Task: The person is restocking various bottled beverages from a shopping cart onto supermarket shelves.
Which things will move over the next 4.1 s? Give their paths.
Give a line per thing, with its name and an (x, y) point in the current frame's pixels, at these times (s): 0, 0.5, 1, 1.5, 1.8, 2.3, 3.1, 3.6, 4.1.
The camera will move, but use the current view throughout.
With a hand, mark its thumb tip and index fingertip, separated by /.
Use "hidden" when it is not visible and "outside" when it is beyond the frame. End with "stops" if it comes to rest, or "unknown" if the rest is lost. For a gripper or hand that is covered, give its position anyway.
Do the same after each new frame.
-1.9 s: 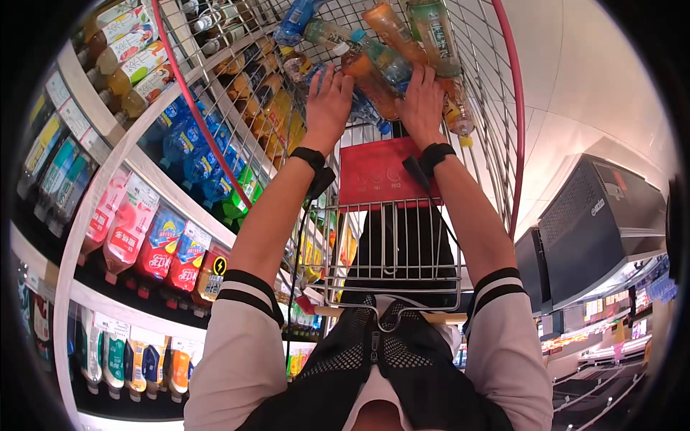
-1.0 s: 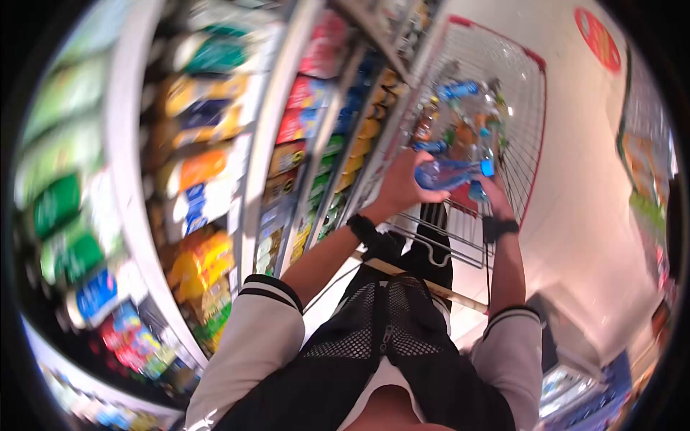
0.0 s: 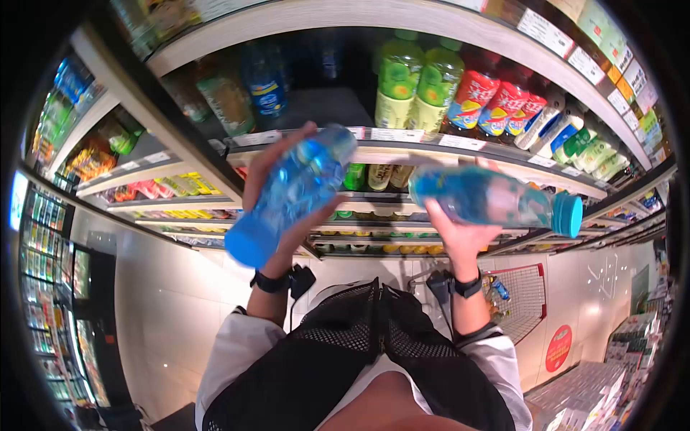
wire shopping cart with red trim: (498, 302) (498, 302) (498, 302) (498, 302) (498, 302) (498, 302) (495, 304) (491, 312) (475, 334)
blue drink bottle with blue cap: (296, 192) (279, 89) (297, 78) (302, 85) (328, 73) stops
blue drink bottle with teal cap: (491, 199) (338, 69) (335, 66) (337, 73) (363, 71) stops
left hand: (351, 199)/(300, 137) (293, 111)/(269, 88) (318, 74)/(284, 73) (302, 99)/(277, 79) (309, 156)/(295, 146) (374, 221)/(374, 225) (338, 309)/(336, 309) (334, 319)/(331, 316) (358, 312)/(362, 303)
right hand: (421, 200)/(478, 164) (304, 115)/(339, 63) (321, 86)/(346, 75) (319, 91)/(341, 67) (348, 151)/(340, 138) (448, 305)/(462, 294) (459, 363)/(475, 357) (464, 367)/(466, 370) (436, 387)/(437, 387)

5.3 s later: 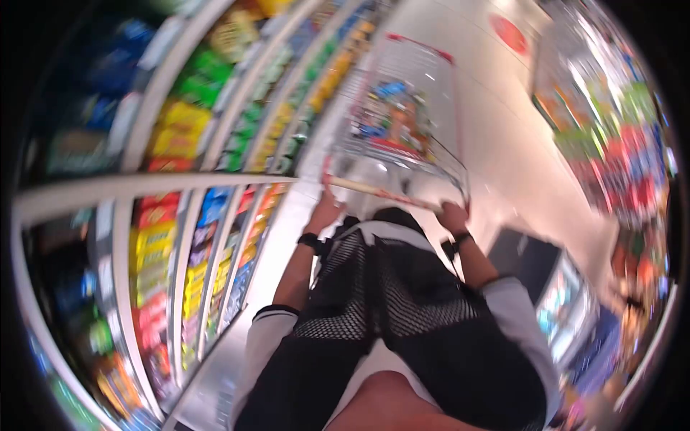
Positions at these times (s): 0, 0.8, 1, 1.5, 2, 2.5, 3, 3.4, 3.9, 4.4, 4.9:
wire shopping cart with red trim: (399, 121) (396, 149) (386, 155) (374, 166) (370, 169) (357, 176) stops
green-label tea bottle with white cap: hidden hidden hidden hidden (361, 149) (361, 149) (361, 149) (369, 157) (361, 158) (330, 190) (182, 305)
green-label tea bottle with white cap: (391, 161) (391, 161) (391, 161) (391, 161) (391, 161) (391, 161) (391, 161) (389, 163) (385, 171) (386, 167) (248, 250)
left hand: (348, 208)/(325, 175) (341, 255)/(320, 225) (333, 263)/(316, 233) (309, 275)/(307, 252) (296, 280)/(289, 251) (330, 244)/(329, 232) (355, 177)/(355, 173) (366, 147)/(374, 143) (358, 154)/(364, 145) (335, 205)/(320, 187) (189, 349)/(162, 341)
right hand: (439, 214)/(445, 213) (434, 250)/(439, 248) (427, 262)/(430, 260) (399, 275)/(411, 273) (382, 286)/(390, 282) (396, 232)/(399, 229) (388, 163)/(399, 164) (388, 165)/(401, 165) (380, 170)/(387, 176) (375, 181)/(380, 177) (216, 301)/(208, 280)

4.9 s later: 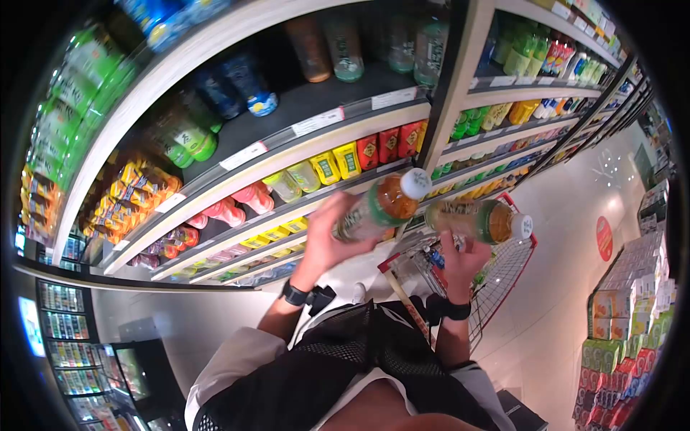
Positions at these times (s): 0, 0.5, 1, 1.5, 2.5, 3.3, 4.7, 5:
green-label tea bottle with white cap: (377, 208) (340, 81) (372, 53) (379, 52) hidden hidden hidden (379, 56)
green-label tea bottle with white cap: (478, 220) (425, 63) (408, 50) (410, 49) hidden hidden hidden (412, 53)
orange-label tea bottle with white cap: (473, 264) (473, 264) (473, 264) (473, 264) (473, 264) (473, 264) (484, 236) (443, 241)
orange-label tea bottle with white cap: (474, 264) (474, 264) (474, 264) (474, 264) (474, 264) (474, 264) (488, 259) (485, 263)
left hand: (374, 237)/(363, 203) (333, 109)/(319, 64) (369, 87)/(351, 57) (380, 75)/(350, 58) (400, 265)/(401, 250) (477, 260)/(475, 257) (487, 248)/(479, 238) (447, 262)/(444, 231)
right hand: (444, 226)/(469, 207) (371, 88)/(397, 69) (381, 76)/(412, 62) (391, 77)/(422, 44) (442, 336)/(439, 336) (482, 264)/(486, 266) (494, 261)/(500, 263) (493, 278)/(507, 274)

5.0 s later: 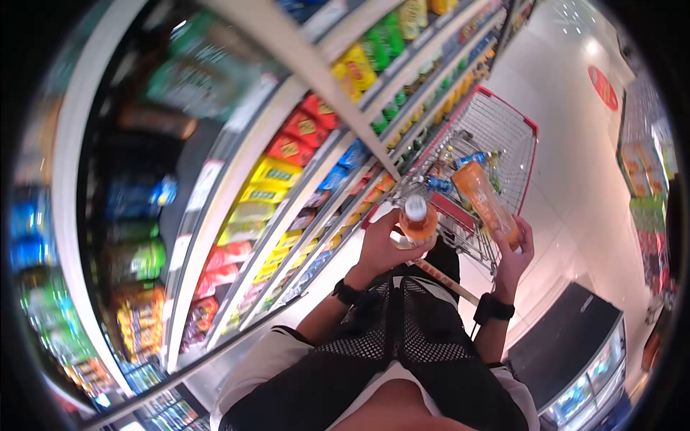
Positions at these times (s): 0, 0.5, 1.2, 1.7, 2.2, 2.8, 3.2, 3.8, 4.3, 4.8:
wire shopping cart with red trim: (466, 189) (466, 189) (466, 189) (466, 189) (466, 189) (466, 170) (466, 177) (466, 179) (467, 186) (465, 201)
orange-label tea bottle with white cap: (416, 219) (238, 309) (160, 165) (165, 149) (173, 147) stops
orange-label tea bottle with white cap: (485, 203) (305, 189) (167, 143) (186, 118) stops
left hand: (429, 246)/(412, 208) (219, 323)/(184, 319) (167, 214)/(149, 202) (175, 203)/(156, 199) (306, 278)/(299, 274) (379, 222)/(364, 210) (373, 195)/(370, 201) (375, 191)/(372, 199) (378, 200)/(375, 208) (379, 226)/(377, 234)
right hand: (497, 229)/(513, 215) (284, 310)/(285, 302) (127, 223)/(91, 191) (137, 176)/(124, 157) (390, 278)/(383, 282) (461, 276)/(461, 283) (466, 275)/(467, 280) (476, 268)/(476, 275) (478, 273)/(479, 280) (482, 287)/(484, 294)

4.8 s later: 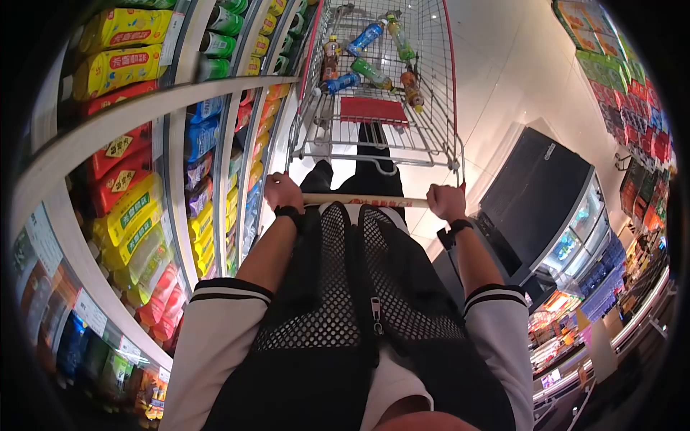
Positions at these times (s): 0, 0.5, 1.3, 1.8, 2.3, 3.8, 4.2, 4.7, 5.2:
wire shopping cart with red trim: (375, 81) (377, 97) (375, 109) (373, 109) (370, 105) (367, 99) (366, 78) (373, 61) (375, 59)
left hand: (275, 172)/(279, 178) (275, 168)/(284, 174) (267, 156)/(271, 163) (265, 146)/(269, 151) (261, 149)/(265, 156) (262, 154)/(263, 158) (261, 153)/(263, 156) (263, 150)/(265, 154) (335, 80)/(336, 69)
right hand: (429, 190)/(433, 196) (432, 188)/(434, 194) (428, 172)/(429, 177) (427, 173)/(431, 181) (425, 180)/(428, 188) (424, 183)/(427, 189) (420, 181)/(423, 184) (425, 180)/(429, 184) (402, 45)/(406, 48)

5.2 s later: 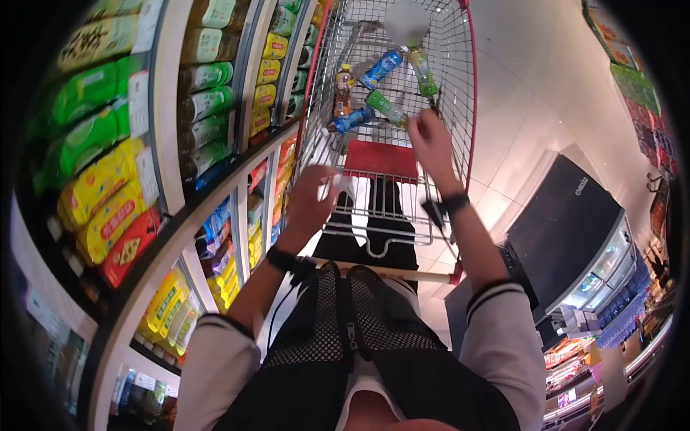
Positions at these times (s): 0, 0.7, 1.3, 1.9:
blue-label bottle with white cap: (351, 120) (351, 121) (366, 131) (317, 313)
blue-label bottle with white cap: (383, 68) (386, 65) (402, 105) (444, 193)
left hand: (330, 183)/(329, 172) (348, 129)/(343, 109) (368, 147)/(355, 120) (308, 371)/(268, 351)
right hand: (409, 125)/(414, 127) (368, 65)/(381, 75) (390, 104)/(389, 115) (433, 213)/(423, 200)

